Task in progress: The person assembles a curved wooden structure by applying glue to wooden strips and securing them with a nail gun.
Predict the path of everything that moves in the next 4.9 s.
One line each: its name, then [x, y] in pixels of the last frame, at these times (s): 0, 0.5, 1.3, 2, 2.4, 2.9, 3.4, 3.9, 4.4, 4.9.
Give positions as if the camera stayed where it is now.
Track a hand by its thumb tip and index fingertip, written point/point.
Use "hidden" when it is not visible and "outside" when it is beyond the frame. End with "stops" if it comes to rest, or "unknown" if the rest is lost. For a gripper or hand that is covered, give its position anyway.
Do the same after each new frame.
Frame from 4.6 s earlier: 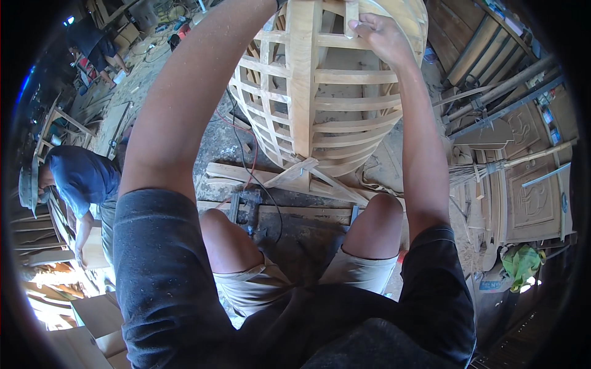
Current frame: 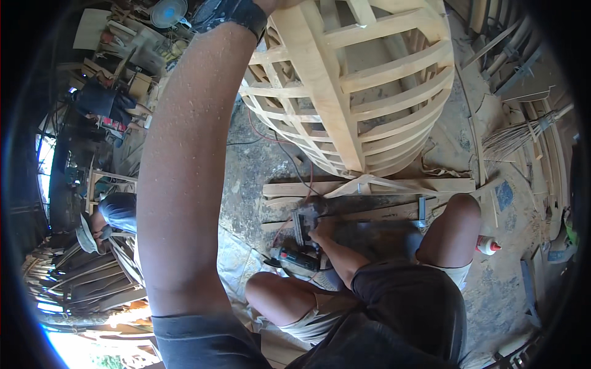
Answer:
blue pneumatic nail gun: [309, 217] [281, 225] [549, 159] [542, 122] [539, 117] [541, 133] [530, 161] [532, 116] [518, 74] outside
long wooden strip: [362, 11] [357, 3] [364, 0] outside outside outside [306, 3] outside outside outside
left hand: outside outside outside outside/[320, 12] outside/[315, 15] outside/[311, 4] outside outside/[326, 3] outside/[342, 9] outside/[364, 9]
right hand: [309, 230]/[318, 217] [286, 238]/[291, 221] [559, 174]/[540, 133] [543, 113]/[532, 96] [535, 112]/[522, 98] [543, 117]/[527, 103] [557, 115]/[545, 116] [536, 111]/[516, 101] [521, 78]/[508, 76] outside/[449, 1]

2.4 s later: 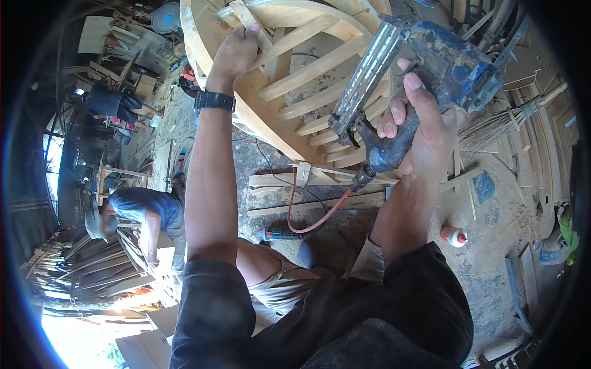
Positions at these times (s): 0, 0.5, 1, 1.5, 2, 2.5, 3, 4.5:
blue pneumatic nail gun: [429, 81] [429, 97] [409, 130] [424, 83] [360, 48] [260, 6] [250, 2] [247, 7]
long wooden strip: [249, 22] [251, 27] [244, 32] [244, 21] [259, 12] [265, 7] hidden hidden
left hand: [253, 25]/[254, 39] [249, 24]/[248, 31] [237, 19]/[239, 24] [250, 23]/[258, 29] [267, 19]/[270, 31] [279, 17]/[284, 28] [283, 16]/[289, 27] [287, 20]/[291, 28]
right hand: [411, 77]/[405, 68] [416, 78]/[406, 71] [442, 69]/[424, 76] [419, 76]/[405, 73] [352, 51]/[359, 54] [241, 7]/[276, 22] [231, 6]/[262, 15] [220, 10]/[257, 19]

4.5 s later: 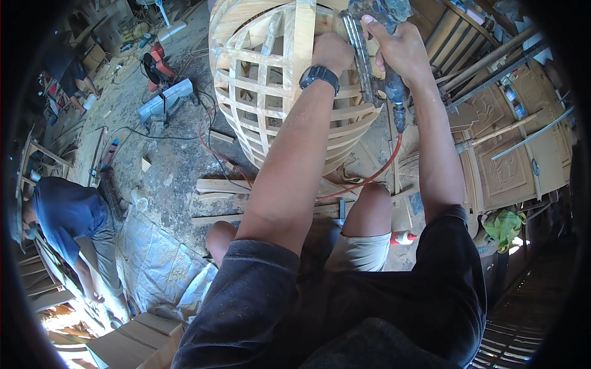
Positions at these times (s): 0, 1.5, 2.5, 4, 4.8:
blue pneumatic nail gun: [379, 32] [389, 80] [386, 62] [388, 99] [392, 101]
left hand: [349, 44]/[343, 50] [357, 42]/[359, 38] [347, 45]/[339, 48] [333, 19]/[329, 7] [337, 19]/[325, 3]
right hand: [363, 19]/[370, 41] [374, 20]/[374, 15] [377, 26]/[372, 33] [373, 52]/[374, 66] [381, 56]/[385, 74]

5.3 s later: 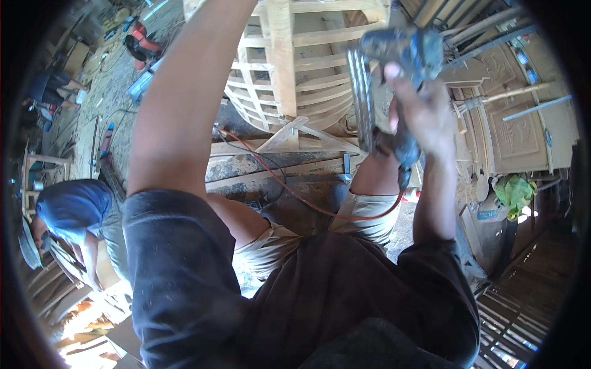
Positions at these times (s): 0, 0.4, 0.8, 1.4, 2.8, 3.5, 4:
blue pneumatic nail gun: [395, 72] [301, 159] [244, 165] [210, 182] [218, 190] stops
left hand: outside [113, 136]/[111, 128] [123, 189]/[121, 190] [121, 193]/[124, 191] [126, 197]/[129, 190] [129, 194]/[130, 187] [129, 176]/[132, 166]
right hand: [386, 68]/[386, 90] [290, 178]/[290, 165] [245, 178]/[240, 165] [204, 194]/[199, 190] [234, 167]/[237, 168] [238, 171]/[239, 168] [224, 166]/[225, 162]

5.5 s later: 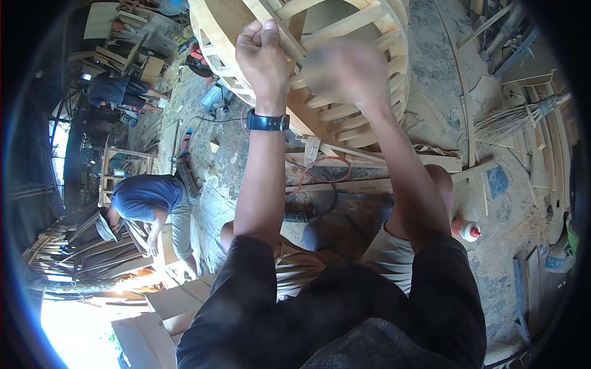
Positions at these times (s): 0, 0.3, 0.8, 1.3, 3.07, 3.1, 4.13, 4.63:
long wooden strip: [277, 30] [277, 32] [269, 27] [267, 23] [298, 42] [298, 42] hidden hidden
left hand: [270, 24]/[276, 32] [261, 28]/[259, 30] [262, 29]/[259, 28] [274, 31]/[275, 33] [283, 20]/[303, 34] [283, 20]/[303, 34] unknown
right hand: [329, 50]/[332, 67] [320, 57]/[323, 52] [294, 59]/[298, 46] [293, 56]/[298, 44] [318, 45]/[313, 35] [317, 46]/[313, 35] unknown

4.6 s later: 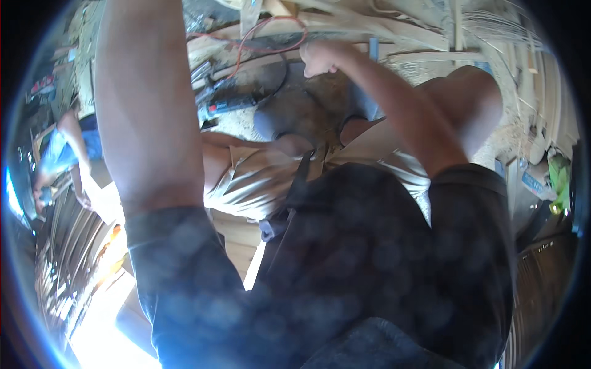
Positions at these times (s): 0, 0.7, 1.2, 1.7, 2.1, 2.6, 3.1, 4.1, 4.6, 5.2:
metal try square: [373, 51] [373, 51] [380, 45] outside hidden outside outside hidden hidden hidden
right hand: [313, 68]/[318, 64] [334, 58]/[334, 58] [328, 60]/[329, 50] outside unknown

